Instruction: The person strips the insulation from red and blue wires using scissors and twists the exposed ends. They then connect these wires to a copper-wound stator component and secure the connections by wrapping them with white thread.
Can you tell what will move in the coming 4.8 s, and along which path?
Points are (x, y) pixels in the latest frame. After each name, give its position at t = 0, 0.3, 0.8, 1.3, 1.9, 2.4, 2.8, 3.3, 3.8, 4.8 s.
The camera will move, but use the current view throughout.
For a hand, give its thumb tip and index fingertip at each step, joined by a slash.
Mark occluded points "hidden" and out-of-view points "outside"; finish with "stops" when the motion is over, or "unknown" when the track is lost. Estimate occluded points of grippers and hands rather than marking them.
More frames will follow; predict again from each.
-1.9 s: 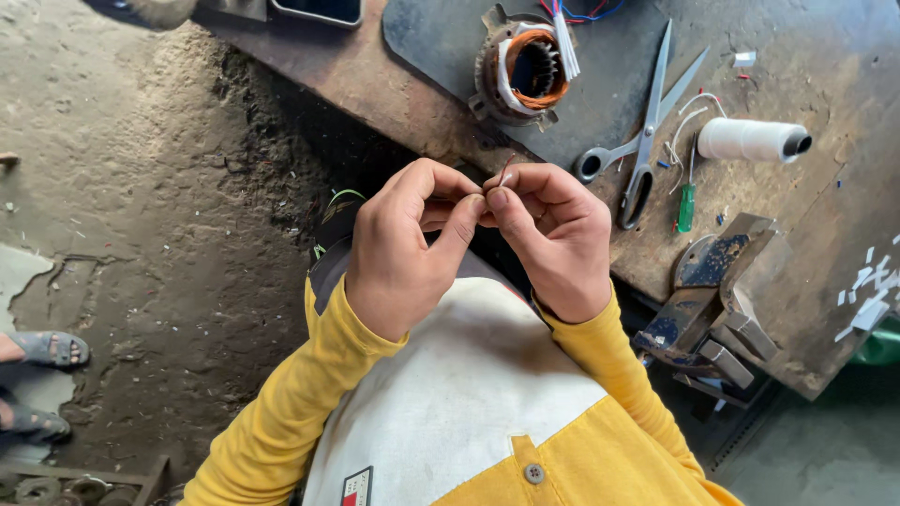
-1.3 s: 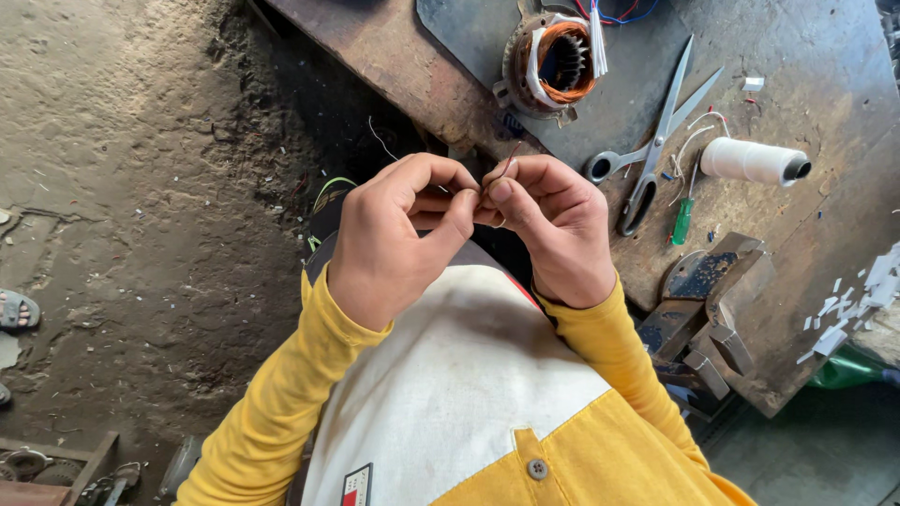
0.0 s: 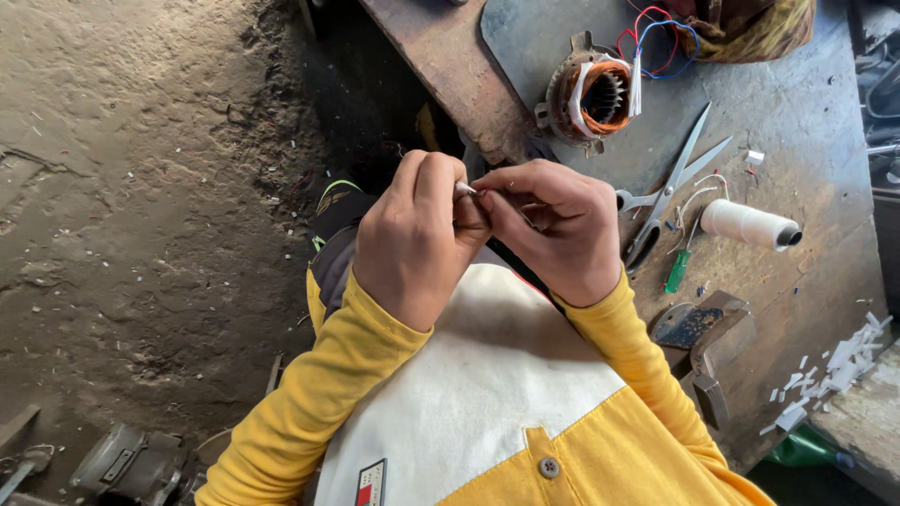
white thread length: (464, 188) (465, 190) (470, 206) (472, 212) (471, 202) (458, 212) (469, 192) (444, 70) (523, 88) (526, 135)
thin reddish wire needle: (478, 193) (475, 195) (488, 204) (494, 200) (501, 188) (496, 203) (475, 162) (443, 99) (534, 60) (528, 122)
left hand: (469, 186)/(450, 180) (462, 189)/(445, 183) (471, 218)/(451, 208) (469, 221)/(456, 204) (457, 209)/(446, 201) (451, 209)/(452, 187) (438, 203)/(451, 175) (414, 51)/(413, 59) (502, 114)/(519, 81) (503, 159)/(506, 132)
right hand: (489, 201)/(484, 186) (486, 201)/(479, 188) (484, 225)/(479, 209) (492, 221)/(489, 212) (481, 220)/(474, 211) (477, 234)/(476, 224) (467, 207)/(467, 191) (475, 85)/(490, 69) (523, 125)/(538, 106) (528, 163)/(545, 144)

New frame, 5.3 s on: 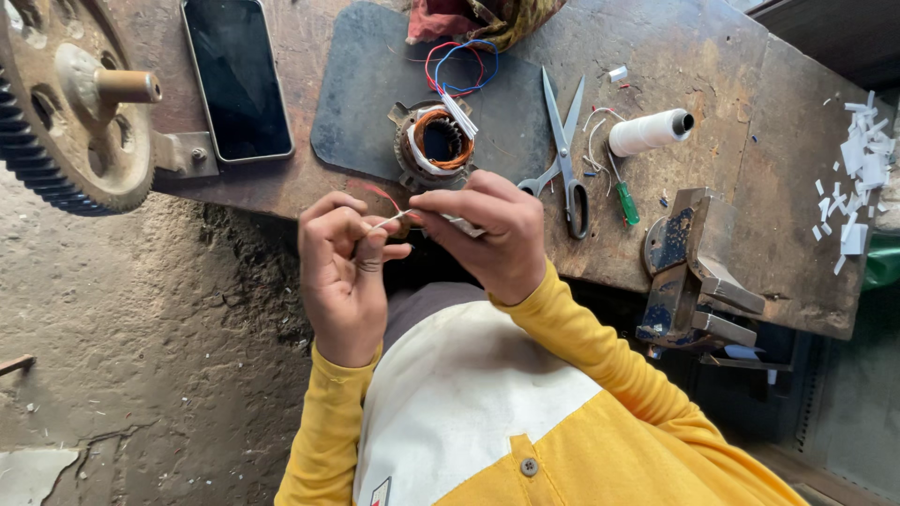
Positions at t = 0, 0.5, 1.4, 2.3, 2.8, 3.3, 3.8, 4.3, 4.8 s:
white thread length: (390, 221) (420, 227) (454, 211) (564, 211) (531, 217) (517, 227) (508, 210) (497, 281) (495, 365)
thin reddish wire needle: (382, 195) hidden hidden (550, 221) hidden hidden hidden hidden hidden
left hand: (391, 237)/(376, 225) (410, 213)/(403, 183) (445, 215)/(425, 180) (544, 224)/(545, 207) (506, 223)/(516, 207) (493, 223)/(506, 205) (497, 253)/(509, 232) (516, 367)/(527, 346) (475, 437)/(502, 413)
right hand: (416, 226)/(417, 205) (424, 227)/(421, 205) (467, 226)/(468, 202) (570, 225)/(592, 205) (543, 237)/(543, 222) (544, 234)/(549, 217) (524, 262)/(541, 243) (537, 370)/(541, 356) (506, 437)/(515, 417)

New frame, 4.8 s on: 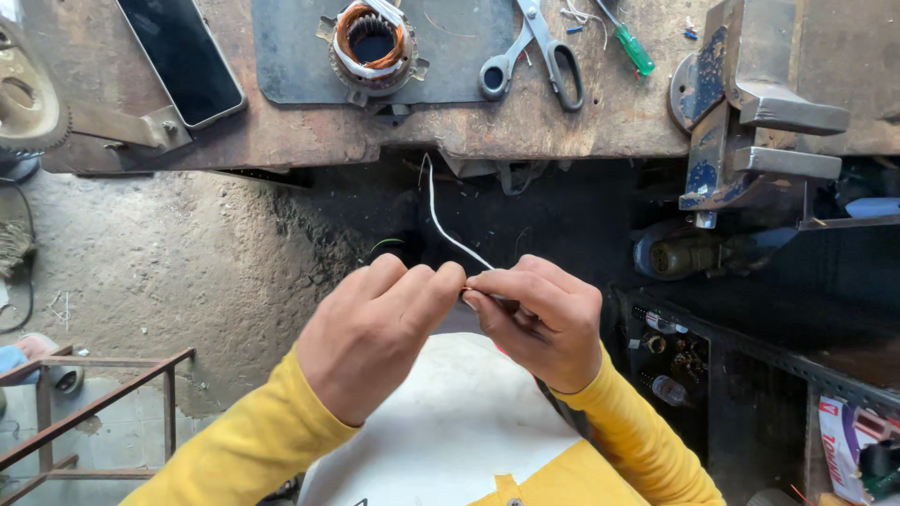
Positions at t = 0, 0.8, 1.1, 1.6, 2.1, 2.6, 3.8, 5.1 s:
white thread length: (440, 229) (439, 334) (389, 213) (463, 116) (480, 21) (410, 50) (391, 129) (434, 171)
thin reddish wire needle: hidden (384, 268) (394, 219) (465, 90) (437, 53) (395, 71) (414, 156) (488, 269)
copper-wound stator with leads: (373, 45) (373, 45) (373, 45) (373, 45) (356, 70) (371, 87) (383, 70) (383, 70)
left hand: (427, 297)/(439, 266) (361, 249)/(362, 231) (366, 195)/(365, 169) (286, 104)/(271, 75) (379, 124)/(310, 64) (351, 122)/(355, 88) (395, 127)/(415, 141) (383, 151)/(379, 133)

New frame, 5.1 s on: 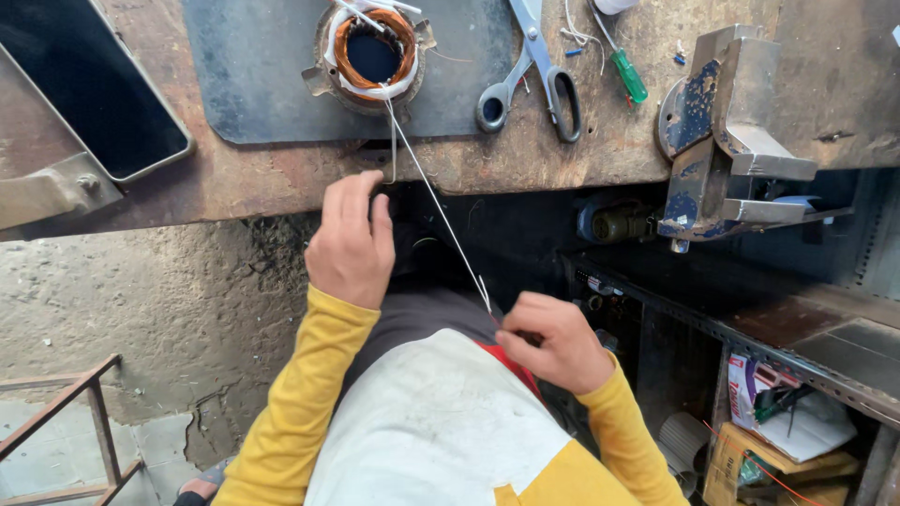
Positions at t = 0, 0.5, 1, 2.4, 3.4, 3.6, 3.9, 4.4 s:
white thread length: (436, 201) (455, 225) (457, 198) (407, 123) (431, 73) (422, 104) (411, 86) (379, 79)
copper-wound stator with leads: (371, 53) (382, 43) (384, 44) (394, 50) stops
left hand: (384, 194)/(379, 172) (383, 109)/(414, 96) (400, 110)/(409, 103) (403, 125)/(409, 104) (379, 127)/(372, 113) (382, 131)/(371, 115) (379, 128)/(368, 113) (380, 135)/(378, 123)
right hand: (503, 336)/(511, 334) (552, 424)/(551, 414) (517, 243)/(512, 223) (426, 158)/(416, 137) (471, 57)/(475, 43) (469, 157)/(471, 139) (426, 95)/(430, 82) (379, 54)/(375, 32)

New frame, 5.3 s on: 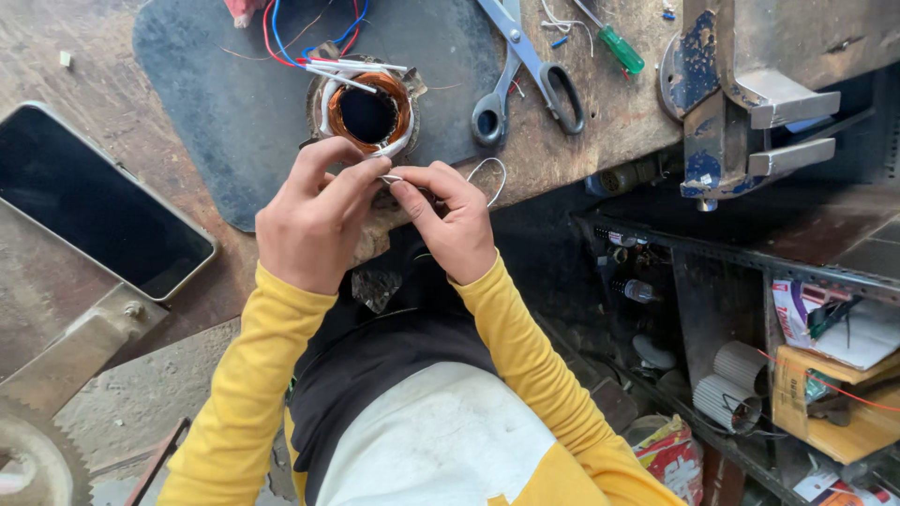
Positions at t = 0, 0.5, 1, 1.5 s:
left hand: (371, 184)/(379, 156) (381, 186)/(382, 163) (401, 187)/(397, 176) (359, 189)/(349, 182)
right hand: (397, 188)/(392, 174) (400, 172)/(405, 158) (418, 191)/(416, 179) (436, 164)/(438, 148)

